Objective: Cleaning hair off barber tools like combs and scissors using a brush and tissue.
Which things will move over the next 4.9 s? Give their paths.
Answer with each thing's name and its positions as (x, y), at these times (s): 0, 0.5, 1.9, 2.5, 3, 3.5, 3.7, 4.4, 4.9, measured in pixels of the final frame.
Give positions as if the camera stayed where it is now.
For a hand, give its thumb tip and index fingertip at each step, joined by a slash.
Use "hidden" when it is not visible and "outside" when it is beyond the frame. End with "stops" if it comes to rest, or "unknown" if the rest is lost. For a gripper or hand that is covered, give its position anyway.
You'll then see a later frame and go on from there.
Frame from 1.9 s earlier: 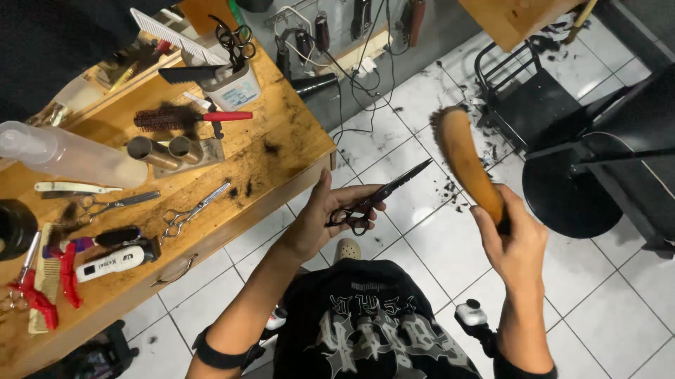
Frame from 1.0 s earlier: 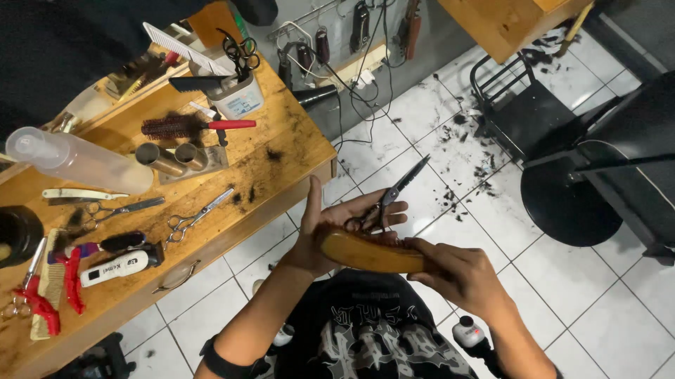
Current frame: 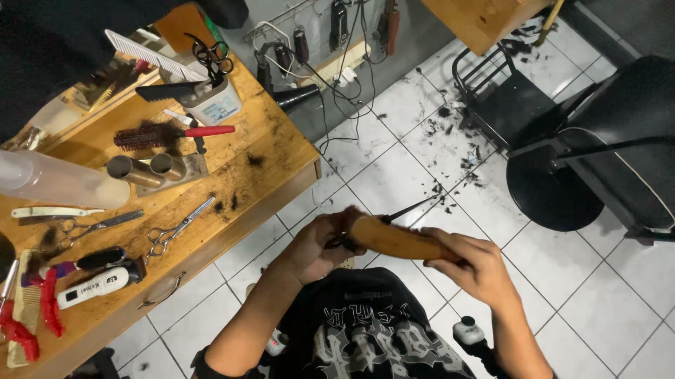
black barber scissors: (386, 219) (358, 200) (363, 220) (360, 220) (361, 210) (360, 210) (360, 214) (358, 223) (359, 226)
wooden bristle brush: (406, 243) (437, 201) (409, 221) (403, 216) (380, 247) (386, 250) (422, 212) (456, 185) (433, 214)
left hand: (345, 213)/(366, 223) (347, 217)/(357, 200) (327, 206)/(372, 215) (309, 203)/(363, 215) (290, 197)/(361, 209) (299, 196)/(360, 210) (311, 200)/(362, 213) (343, 223)/(364, 227) (341, 221)/(357, 243)
right hand: (430, 262)/(431, 229) (447, 240)/(458, 210) (434, 248)/(441, 216) (427, 241)/(434, 211) (411, 265)/(409, 234) (425, 267)/(422, 237) (440, 241)/(449, 207) (462, 222)/(477, 192) (447, 243)/(458, 212)

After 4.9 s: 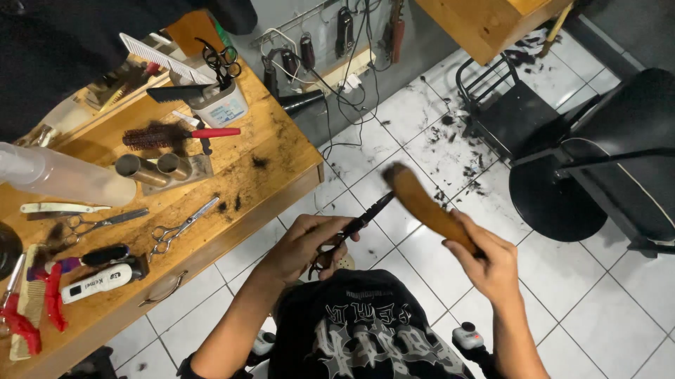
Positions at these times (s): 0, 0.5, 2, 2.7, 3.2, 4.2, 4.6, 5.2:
black barber scissors: (358, 224) (354, 221) (405, 218) (398, 238) (375, 206) (368, 219) (370, 224) (366, 220)
wooden bristle brush: (431, 213) (406, 232) (455, 214) (500, 183) (410, 241) (408, 257) (457, 205) (464, 201)
left hand: (340, 219)/(356, 241) (335, 220)/(356, 223) (405, 231)/(409, 224) (373, 243)/(394, 236) (346, 224)/(364, 214) (338, 226)/(362, 214) (346, 229)/(369, 221) (339, 225)/(362, 217)
right hand: (445, 243)/(457, 211) (428, 257)/(431, 224) (418, 264)/(434, 221) (464, 220)/(469, 208) (418, 266)/(429, 235) (420, 279)/(430, 243) (456, 231)/(479, 208) (465, 233)/(480, 217)

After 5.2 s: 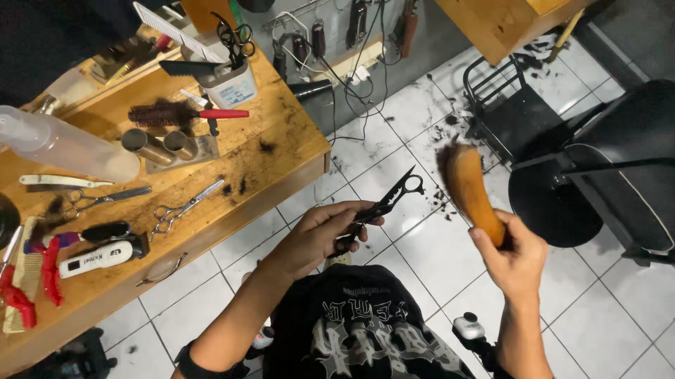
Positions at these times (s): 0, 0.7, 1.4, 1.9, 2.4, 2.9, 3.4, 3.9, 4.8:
black barber scissors: (378, 211) (377, 212) (358, 217) (356, 219) (357, 223) (355, 202) (361, 201) (362, 203) (360, 208)
wooden bristle brush: (475, 198) (422, 250) (405, 239) (440, 204) (446, 200) (399, 256) (399, 242) (402, 239) (393, 267)
left hand: (350, 215)/(374, 208) (352, 217)/(374, 212) (362, 253)/(359, 218) (360, 246)/(359, 218) (359, 249)/(361, 224) (339, 231)/(362, 196) (299, 190)/(361, 201) stops
right hand: (473, 231)/(490, 215) (433, 270)/(440, 238) (419, 265)/(426, 238) (442, 233)/(458, 213) (446, 230)/(463, 210) (417, 279)/(415, 249) (407, 268)/(413, 234) (411, 262)/(418, 231) (412, 285)/(407, 253)

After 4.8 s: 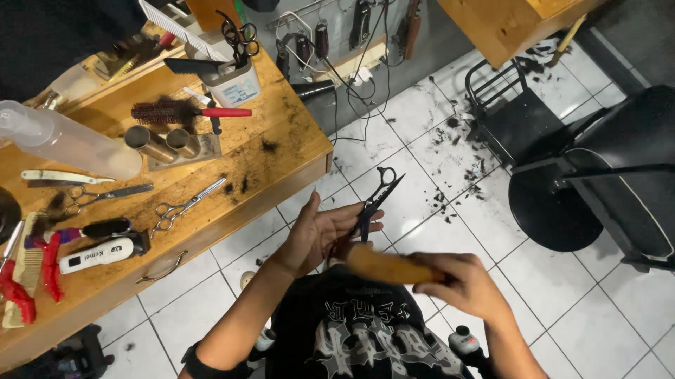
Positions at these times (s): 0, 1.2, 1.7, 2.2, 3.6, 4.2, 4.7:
black barber scissors: (368, 210) (363, 204) (359, 205) (377, 227) (340, 204) (263, 253) (224, 252)
wooden bristle brush: (399, 270) (374, 291) (420, 237) (459, 203) (373, 288) (286, 169) (253, 165)
left hand: (312, 189)/(371, 205) (314, 187)/(367, 200) (355, 214)/(374, 202) (361, 228)/(392, 225) (286, 198)/(357, 197) (266, 258)/(276, 253) (232, 257)/(236, 248)
right hand: (417, 289)/(413, 256) (402, 308)/(401, 274) (434, 267)/(436, 242) (461, 236)/(469, 214) (397, 304)/(387, 267) (319, 214)/(302, 179) (275, 211)/(263, 177)

